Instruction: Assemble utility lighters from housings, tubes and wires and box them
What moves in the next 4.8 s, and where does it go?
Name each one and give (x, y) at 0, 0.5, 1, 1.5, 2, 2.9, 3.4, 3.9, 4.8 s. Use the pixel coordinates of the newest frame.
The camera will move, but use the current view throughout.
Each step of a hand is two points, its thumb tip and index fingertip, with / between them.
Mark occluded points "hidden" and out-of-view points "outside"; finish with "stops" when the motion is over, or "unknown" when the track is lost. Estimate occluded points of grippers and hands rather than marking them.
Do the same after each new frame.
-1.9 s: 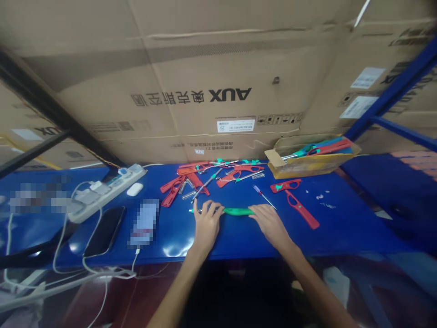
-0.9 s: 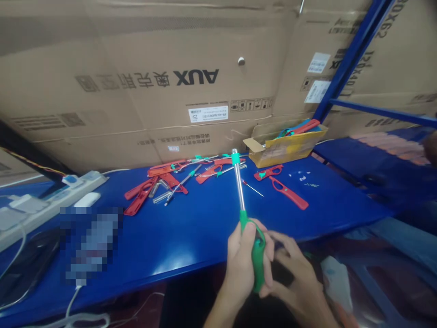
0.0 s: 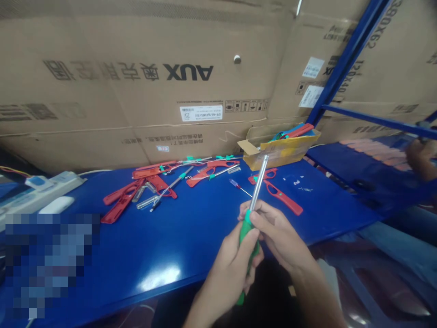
green utility lighter: (247, 223) (257, 221) (233, 142) (239, 146) (232, 161) (230, 165) (232, 164) (280, 137) (273, 134)
left hand: (258, 227)/(262, 240) (268, 216)/(276, 232) (237, 168)/(238, 168) (272, 207)/(285, 200) (297, 255)/(301, 248) (288, 251)/(298, 237) (293, 249)/(296, 240) (305, 257)/(296, 231) (171, 166)/(173, 167)
right hand: (249, 213)/(247, 218) (259, 209)/(245, 215) (234, 144)/(221, 162) (243, 155)/(247, 159) (240, 166)/(239, 169) (238, 170)/(236, 161) (242, 168)/(240, 159) (300, 109)/(294, 114) (229, 174)/(218, 171)

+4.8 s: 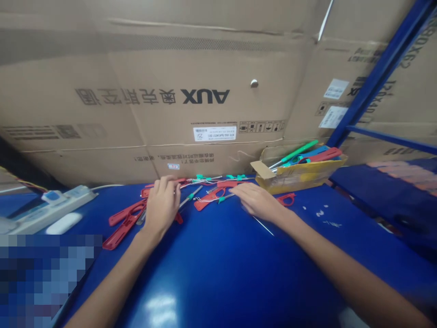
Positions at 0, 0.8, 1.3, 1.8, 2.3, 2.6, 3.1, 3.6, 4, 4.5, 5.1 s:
red lighter housing half: (229, 184) (229, 184) (231, 191) (232, 200) (207, 234) (204, 238) (208, 231) (208, 231) (208, 231) (208, 231) (230, 220)
metal tube with green collar and wires: (184, 201) (184, 201) (184, 201) (184, 201) (184, 201) (184, 201) (177, 198) (198, 216) (210, 203) (207, 217) (206, 218)
left hand: (181, 187)/(183, 187) (202, 206)/(200, 196) (205, 207)/(206, 196) (189, 195)/(189, 184) (149, 196)/(154, 193) (155, 197)/(157, 196) (181, 196)/(183, 200) (223, 217)/(229, 217) (185, 196)/(172, 169) (209, 218)/(216, 209) (208, 217)/(209, 216)
right hand: (242, 199)/(229, 194) (242, 198)/(233, 196) (239, 192)/(233, 180) (233, 203)/(227, 190) (225, 233)/(215, 220) (223, 226)/(220, 226) (235, 205)/(234, 212) (223, 219)/(215, 200) (229, 210)/(228, 217) (230, 205)/(223, 205) (240, 212)/(233, 205)

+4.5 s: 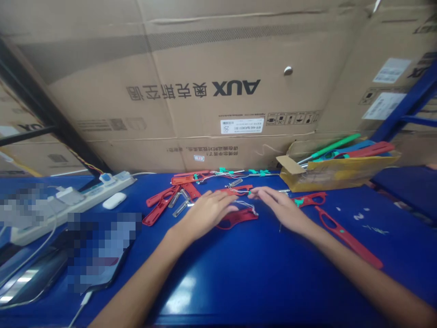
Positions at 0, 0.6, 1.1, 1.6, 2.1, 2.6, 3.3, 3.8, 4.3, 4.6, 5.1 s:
red lighter housing half: (237, 217) (256, 211) (255, 211) (256, 209) (255, 210) (258, 219) (255, 212) (255, 209) (253, 210) (252, 211) (254, 214)
metal tube with green collar and wires: (236, 203) (235, 204) (235, 199) (236, 204) (235, 202) (232, 206) (232, 210) (231, 206) (230, 209) (229, 209) (230, 212)
left hand: (234, 207)/(240, 200) (232, 206)/(233, 205) (234, 201)/(237, 199) (237, 207)/(237, 207) (235, 203)/(236, 202) (238, 207)/(240, 206) (238, 209)/(240, 209) (236, 205)/(238, 204) (235, 208)/(237, 207) (233, 209)/(234, 208) (236, 213)/(235, 212)
right hand: (256, 196)/(247, 196) (264, 205)/(256, 198) (259, 203)/(256, 204) (261, 207)/(256, 209) (260, 205)/(258, 206) (260, 212)/(260, 211) (256, 213)/(256, 207) (259, 213)/(255, 207) (256, 209)/(255, 206) stops

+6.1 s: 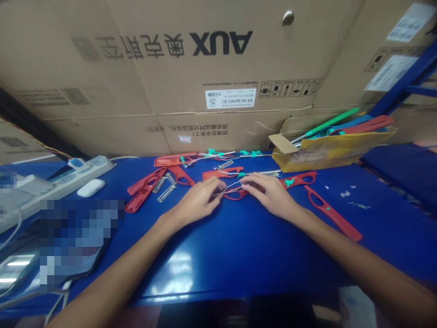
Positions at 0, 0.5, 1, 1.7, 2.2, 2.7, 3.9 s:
left hand: (222, 196)/(226, 192) (228, 194)/(227, 195) (223, 191)/(224, 193) (223, 190)/(223, 189) (219, 194)/(220, 196) stops
right hand: (243, 187)/(239, 186) (243, 186)/(239, 186) (244, 189)/(239, 188) (246, 191)/(243, 194) (246, 192)/(245, 195) (246, 193)/(243, 196) (245, 198)/(241, 194)

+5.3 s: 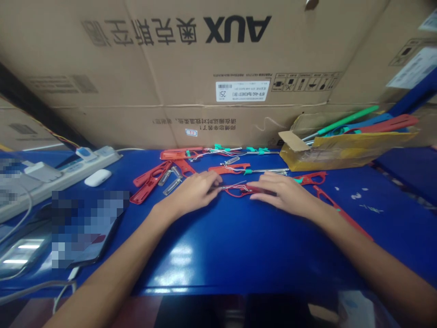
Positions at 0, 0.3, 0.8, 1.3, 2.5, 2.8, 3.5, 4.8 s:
small green plastic trigger: hidden hidden hidden (190, 161) (188, 161) (191, 164) hidden (241, 186)
left hand: (219, 188)/(220, 185) (216, 179)/(215, 180) (189, 158)/(195, 155) (189, 162)/(191, 162) (181, 157)/(182, 156) (189, 159)/(188, 159) (191, 162)/(193, 163) (236, 188)/(246, 169)
right hand: (253, 196)/(246, 187) (274, 173)/(266, 172) (282, 167)/(276, 170) (274, 172)/(268, 174) (270, 175)/(264, 176) (268, 177)/(262, 180) (260, 185)/(256, 189) (248, 193)/(242, 177)

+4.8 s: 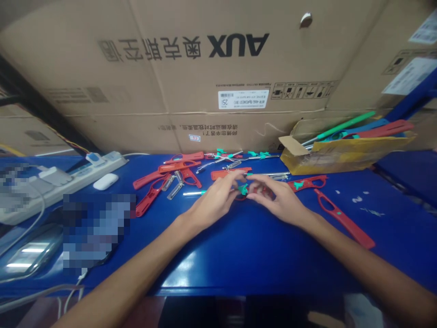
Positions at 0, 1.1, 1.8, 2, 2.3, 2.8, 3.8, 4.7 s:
left hand: (238, 191)/(248, 173) (234, 193)/(234, 192) stops
right hand: (249, 197)/(244, 181) (251, 197)/(250, 197) stops

